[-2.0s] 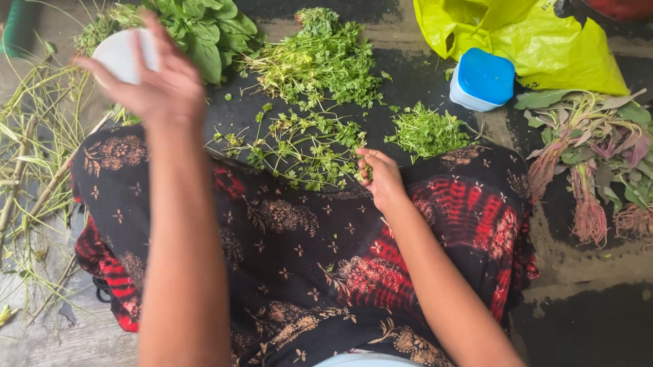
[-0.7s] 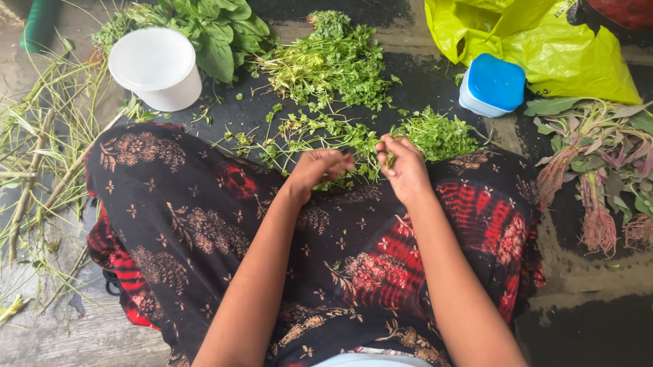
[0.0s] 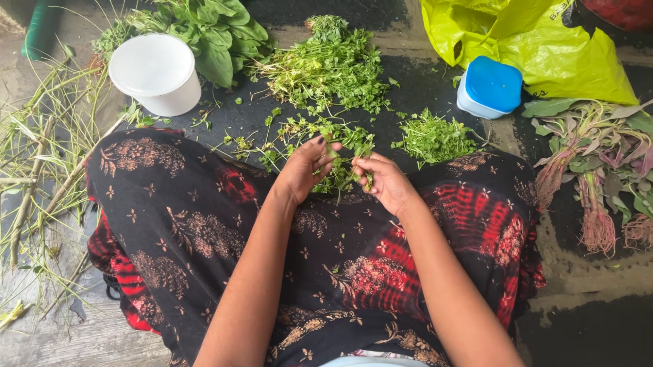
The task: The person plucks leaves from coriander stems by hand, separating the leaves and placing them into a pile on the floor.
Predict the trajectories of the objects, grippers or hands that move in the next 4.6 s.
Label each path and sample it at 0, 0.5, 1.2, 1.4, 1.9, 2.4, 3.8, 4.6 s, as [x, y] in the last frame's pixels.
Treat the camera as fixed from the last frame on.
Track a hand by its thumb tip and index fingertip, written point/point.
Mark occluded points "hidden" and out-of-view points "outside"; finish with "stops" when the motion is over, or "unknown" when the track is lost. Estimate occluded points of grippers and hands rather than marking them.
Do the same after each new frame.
handful of coriander leaves: [367, 179] [370, 177] [373, 174] [364, 182] [369, 180] [366, 181] [362, 190] [395, 154]
thin coriander sprig: [340, 171] [349, 172] [347, 165] [342, 160] [344, 163] [343, 165] [339, 168] [364, 137]
left hand: [323, 142]/[329, 141] [345, 163]/[351, 172] [338, 168]/[339, 167] [333, 164]/[334, 160] [334, 167]/[337, 163] [334, 162]/[337, 167] [341, 175]/[341, 157] [323, 149]/[320, 146]
right hand: [361, 161]/[356, 162] [364, 159]/[360, 162] [365, 155]/[365, 165] [355, 169]/[347, 166] [365, 170]/[356, 171] [355, 170]/[348, 168] [349, 168]/[346, 171] [396, 136]/[393, 130]

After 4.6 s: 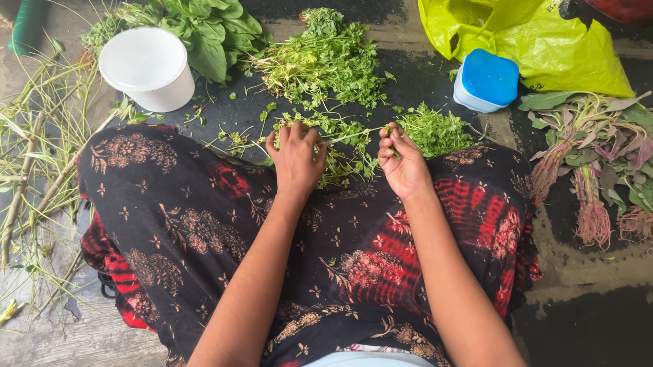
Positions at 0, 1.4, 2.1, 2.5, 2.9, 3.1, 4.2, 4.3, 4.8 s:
handful of coriander leaves: [393, 151] [375, 189] [365, 179] [353, 188] [351, 189] [353, 188] [355, 194] [357, 191] [358, 196]
thin coriander sprig: [362, 134] [326, 152] [343, 151] [337, 158] [337, 158] [337, 154] [312, 154] [319, 154] [319, 157]
left hand: [321, 146]/[318, 143] [306, 134]/[308, 135] [338, 148]/[347, 143] [338, 148]/[343, 142] [337, 150]/[341, 145] [333, 145]/[338, 141] [297, 130]/[298, 131] [307, 133]/[308, 135] [313, 137]/[313, 139]
right hand: [395, 133]/[392, 127] [355, 173]/[345, 172] [359, 149]/[347, 148] [333, 175]/[332, 154] [329, 176]/[328, 176] [337, 166]/[331, 162] [340, 178]/[330, 165] [340, 175]/[334, 159] [338, 175]/[325, 183]

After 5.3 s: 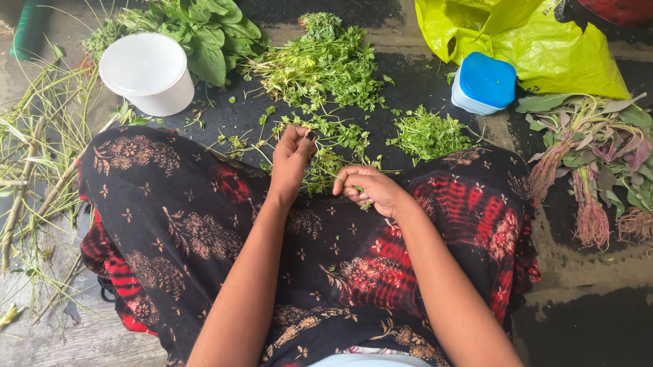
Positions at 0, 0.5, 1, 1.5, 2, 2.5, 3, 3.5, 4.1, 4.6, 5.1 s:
handful of coriander leaves: [361, 197] [352, 189] [358, 198] [350, 192] [355, 186] [353, 183] [353, 194] [354, 192] [351, 187] [359, 189] hidden
thin coriander sprig: [320, 155] [324, 156] [330, 157] [333, 160] [322, 155] [328, 160] [331, 167] [332, 172] [337, 168] [332, 167] hidden
left hand: [309, 139]/[309, 137] [317, 142]/[319, 142] [326, 146]/[327, 148] [331, 151]/[330, 154] [318, 140]/[321, 145] [319, 142]/[322, 148] [328, 153]/[333, 156] [327, 152]/[331, 155] [332, 155]/[333, 159] [330, 154]/[331, 159] [146, 59]/[155, 58]
right hand: [344, 183]/[335, 187] [345, 160]/[328, 176] [341, 184]/[335, 185] [336, 173]/[333, 174] [346, 169]/[344, 168] [345, 163]/[334, 172] [338, 184]/[331, 184] [344, 181]/[337, 179] [340, 175]/[339, 171] [343, 170]/[341, 172] [449, 104]/[453, 98]

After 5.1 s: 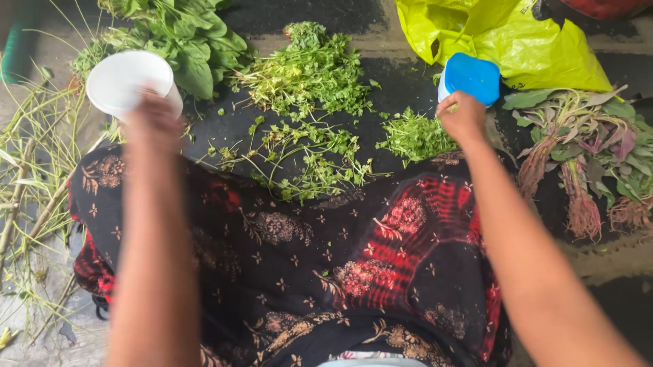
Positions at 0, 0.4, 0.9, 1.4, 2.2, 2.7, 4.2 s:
small coriander sprig: hidden hidden [313, 137] [312, 136] [320, 143] [320, 147] [317, 152]
left hand: [141, 82]/[150, 81] outside [291, 123]/[296, 117] [289, 129]/[292, 127] [315, 137]/[317, 138] [316, 145]/[317, 143] [315, 146]/[316, 151]
right hand: [439, 109]/[443, 103] [419, 118]/[415, 113] [342, 159]/[329, 151] [337, 145]/[337, 142] [328, 150]/[322, 145] [336, 147]/[327, 153] [322, 157]/[314, 162]

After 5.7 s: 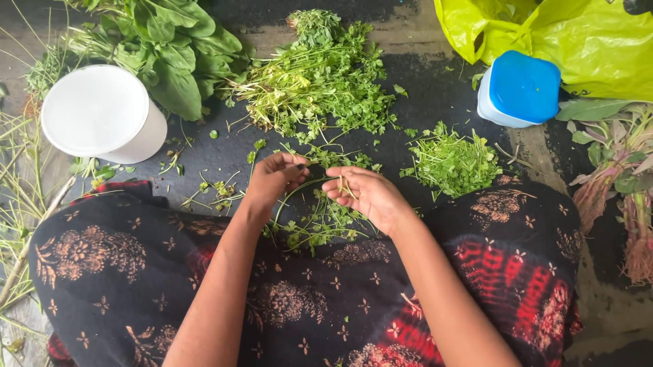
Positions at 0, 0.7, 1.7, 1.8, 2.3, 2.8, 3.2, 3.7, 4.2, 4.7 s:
long-stemmed coriander sprig: hidden hidden [353, 145] [338, 142] [301, 167] [278, 155] [257, 142] [288, 168] [284, 166] [296, 172]
left hand: [298, 169]/[303, 162] [45, 150]/[76, 147] [277, 137]/[284, 143] [292, 145]/[299, 146] [290, 135]/[302, 138] [246, 117]/[264, 114] [212, 107]/[231, 101] [262, 120]/[282, 116] [256, 122]/[272, 116] [277, 129]/[294, 128]
right hand: [347, 177]/[330, 173] [458, 148]/[453, 140] [354, 148]/[351, 150] [340, 157]/[338, 159] [311, 180]/[310, 181] [320, 190]/[309, 196] [344, 195]/[337, 193] [314, 183]/[289, 188] [308, 201]/[288, 200] [325, 180]/[309, 182]

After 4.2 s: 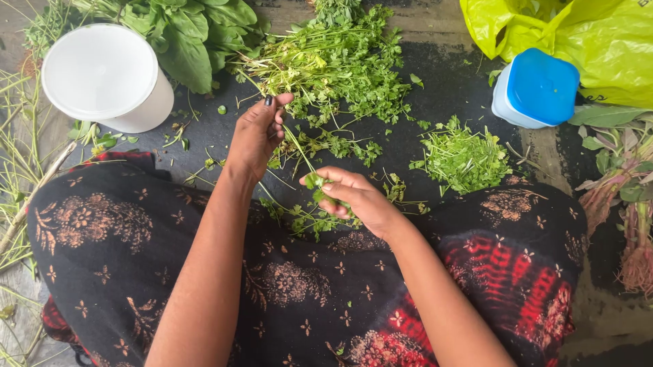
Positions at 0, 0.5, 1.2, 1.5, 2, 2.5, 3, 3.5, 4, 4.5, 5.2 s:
long-stemmed coriander sprig: [299, 149] [311, 156] [308, 159] [320, 164] [323, 157] [316, 162] [330, 172] [325, 161] [333, 162] [332, 166] hidden
left hand: [272, 101]/[289, 96] [294, 109]/[312, 110] [300, 115]/[317, 121] [319, 131]/[331, 138] [320, 147]/[326, 144] [312, 143]/[317, 141] [325, 156]/[331, 151] [325, 151]/[329, 156] [332, 158]/[334, 161] [321, 151]/[329, 158] [56, 70]/[119, 36]
right hand: [324, 186]/[302, 184] [339, 167]/[323, 168] [333, 187]/[311, 189] [331, 167]/[312, 169] [337, 177]/[324, 178] [325, 186]/[310, 179] [337, 166]/[323, 169] [345, 177]/[335, 182] [335, 173]/[329, 174] [348, 175]/[342, 174] [493, 153]/[497, 139]

